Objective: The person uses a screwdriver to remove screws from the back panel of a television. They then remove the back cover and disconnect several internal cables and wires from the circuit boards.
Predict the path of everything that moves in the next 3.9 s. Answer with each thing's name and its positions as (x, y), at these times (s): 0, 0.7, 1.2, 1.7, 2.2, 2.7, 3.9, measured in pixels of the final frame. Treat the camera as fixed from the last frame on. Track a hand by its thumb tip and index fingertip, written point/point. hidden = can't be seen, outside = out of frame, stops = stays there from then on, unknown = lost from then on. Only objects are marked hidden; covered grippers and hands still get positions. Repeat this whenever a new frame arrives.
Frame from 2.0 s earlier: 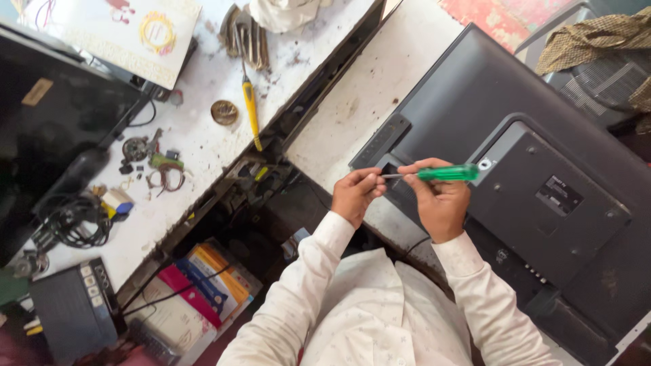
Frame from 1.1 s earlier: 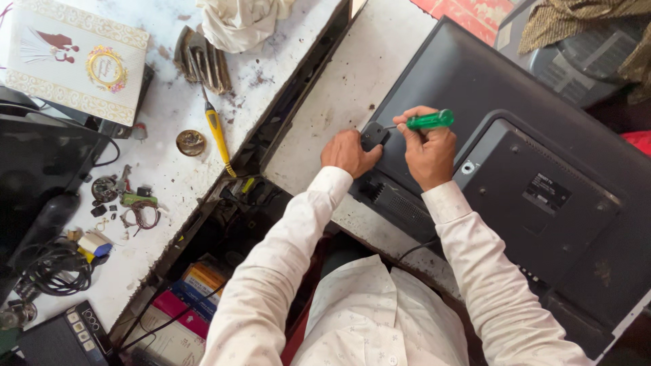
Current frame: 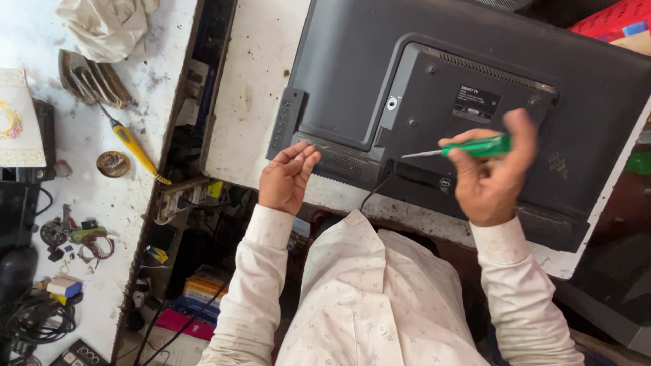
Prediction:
green-handled screwdriver: (463, 149) (510, 155) (505, 184) (491, 193) (498, 198) (497, 189) (489, 201)
left hand: (298, 156)/(304, 145) (366, 202)/(364, 198) (376, 196)/(375, 195) (449, 180)/(450, 165) (450, 176)/(456, 168) (427, 169)/(450, 162) (425, 173)/(436, 168)
right hand: (453, 151)/(505, 116) (498, 153)/(546, 136) (497, 183)/(532, 169) (494, 196)/(500, 185) (502, 201)/(507, 179) (491, 193)/(505, 168) (487, 207)/(494, 191)

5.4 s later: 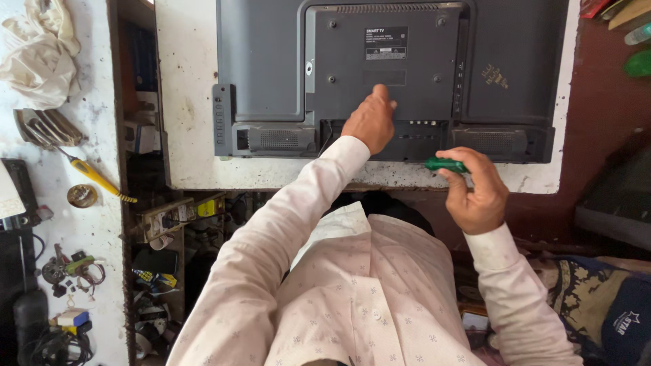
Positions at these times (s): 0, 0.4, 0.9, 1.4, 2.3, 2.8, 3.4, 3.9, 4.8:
green-handled screwdriver: (441, 165) (422, 164) (415, 168) (414, 163) (412, 154) (414, 158) (411, 159) (412, 153) (424, 158)
left hand: (389, 106)/(382, 105) (354, 152)/(363, 149) (356, 186)/(364, 186) (378, 200)/(385, 200) (395, 158)/(394, 142) (412, 154)/(414, 145) (418, 147)/(409, 140) (420, 148)/(406, 143) (393, 148)/(402, 143)
right hand: (440, 165)/(448, 152) (426, 167)/(421, 155) (420, 172)/(410, 151) (431, 169)/(409, 167) (416, 159)/(397, 144) (427, 162)/(405, 150) (418, 162)/(398, 148) (415, 156)/(421, 143) (430, 157)/(424, 155)

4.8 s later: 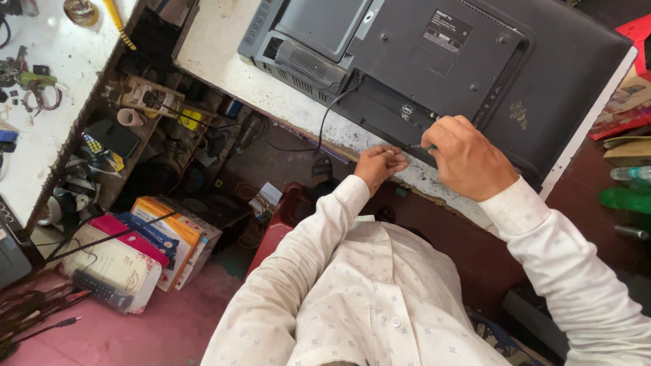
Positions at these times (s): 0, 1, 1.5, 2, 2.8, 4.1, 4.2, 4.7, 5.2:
green-handled screwdriver: (428, 148) (375, 115) (373, 109) (370, 108) (364, 105) (374, 111) (376, 114) stops
left hand: (394, 147)/(403, 147) (352, 160)/(359, 151) (351, 155)/(358, 152) (348, 154)/(359, 148) (355, 128)/(365, 128) (355, 125)/(357, 119) (351, 126)/(352, 124) (354, 126)/(362, 124) (355, 125)/(365, 125)
right hand: (434, 150)/(430, 144) (372, 120)/(379, 108) (361, 113)/(385, 105) (373, 120)/(369, 121) (367, 123)/(363, 115) (364, 114)/(367, 102) (365, 116)/(365, 103) stops

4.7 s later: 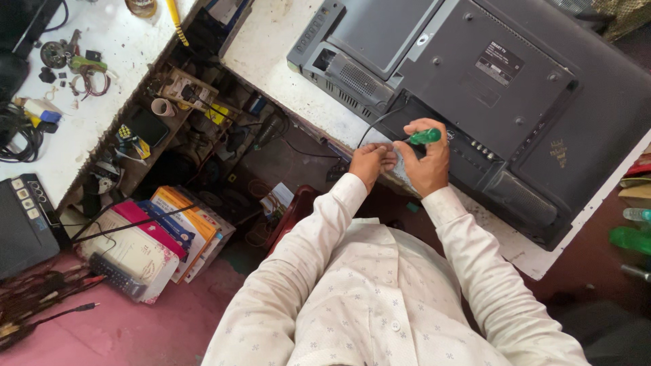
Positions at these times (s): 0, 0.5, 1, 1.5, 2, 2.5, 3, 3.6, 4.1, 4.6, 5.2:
green-handled screwdriver: (421, 138) (418, 140) (428, 143) (443, 151) (470, 124) (507, 163) (510, 138) (471, 17) (448, 8) outside outside
left hand: (388, 143)/(396, 142) (389, 142)/(398, 143) (386, 148)/(396, 149) (392, 149)/(400, 150) (291, 64)/(297, 61) (382, 58)/(390, 60) (376, 50)/(387, 48) (322, 75)/(322, 67) (328, 73)/(331, 61) (342, 80)/(345, 67) (354, 72)/(361, 58)
right hand: (401, 141)/(409, 131) (405, 140)/(409, 130) (414, 141)/(416, 127) (415, 151)/(419, 142) (441, 124)/(454, 113) (477, 152)/(494, 145) (507, 133)/(516, 128) (460, 21)/outside (437, 14)/outside outside outside

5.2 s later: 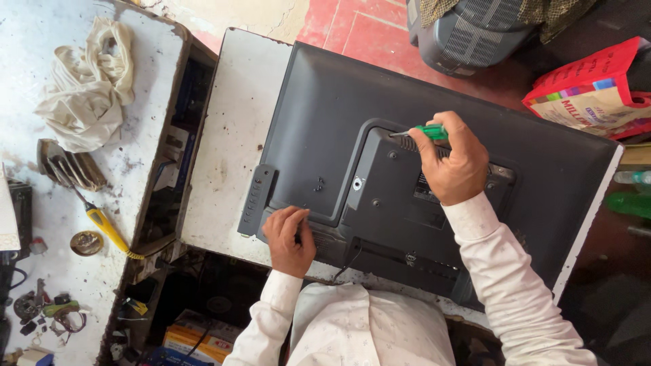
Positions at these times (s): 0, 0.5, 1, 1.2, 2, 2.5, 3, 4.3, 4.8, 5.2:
green-handled screwdriver: (424, 133) (410, 140) (407, 135) (408, 135) (411, 134) (392, 136) (425, 138) (557, 188) (558, 184) (466, 150)
left hand: (304, 221)/(306, 211) (387, 144)/(399, 121) (394, 133)/(401, 126) (396, 139)/(408, 127) (399, 137)/(407, 113) (383, 135)/(387, 126) (376, 132)/(382, 127) (374, 114)/(370, 106) (381, 122)/(382, 112) (367, 113)/(382, 117)
right hand: (411, 131)/(434, 119) (422, 144)/(421, 140) (405, 137)/(411, 123) (413, 142)/(400, 136) (419, 133)/(414, 108) (393, 149)/(392, 128) (428, 141)/(434, 115) (558, 182)/(583, 179) (564, 178)/(587, 173) (469, 147)/(487, 137)

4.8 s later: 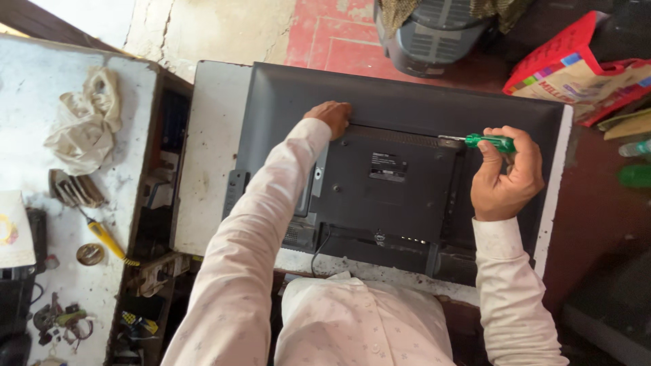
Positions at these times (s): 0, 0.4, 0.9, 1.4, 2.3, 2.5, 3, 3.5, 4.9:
green-handled screwdriver: (481, 141) (391, 124) (360, 121) (341, 119) (355, 112) (389, 109) (541, 147) (489, 147) (478, 142)
left hand: (346, 124)/(347, 116) (331, 118)/(345, 119) (336, 122)/(348, 121) (339, 122)/(350, 121) (347, 126)/(350, 121) (348, 123)/(346, 119) (342, 123)/(344, 115) (347, 121)/(344, 120) (461, 149)/(463, 143)
right hand: (485, 135)/(502, 126) (393, 120)/(404, 109) (355, 119)/(364, 108) (342, 123)/(333, 107) (362, 112)/(351, 87) (399, 111)/(401, 88) (552, 147)/(580, 140) (492, 149)/(511, 135) (478, 147)/(477, 126)

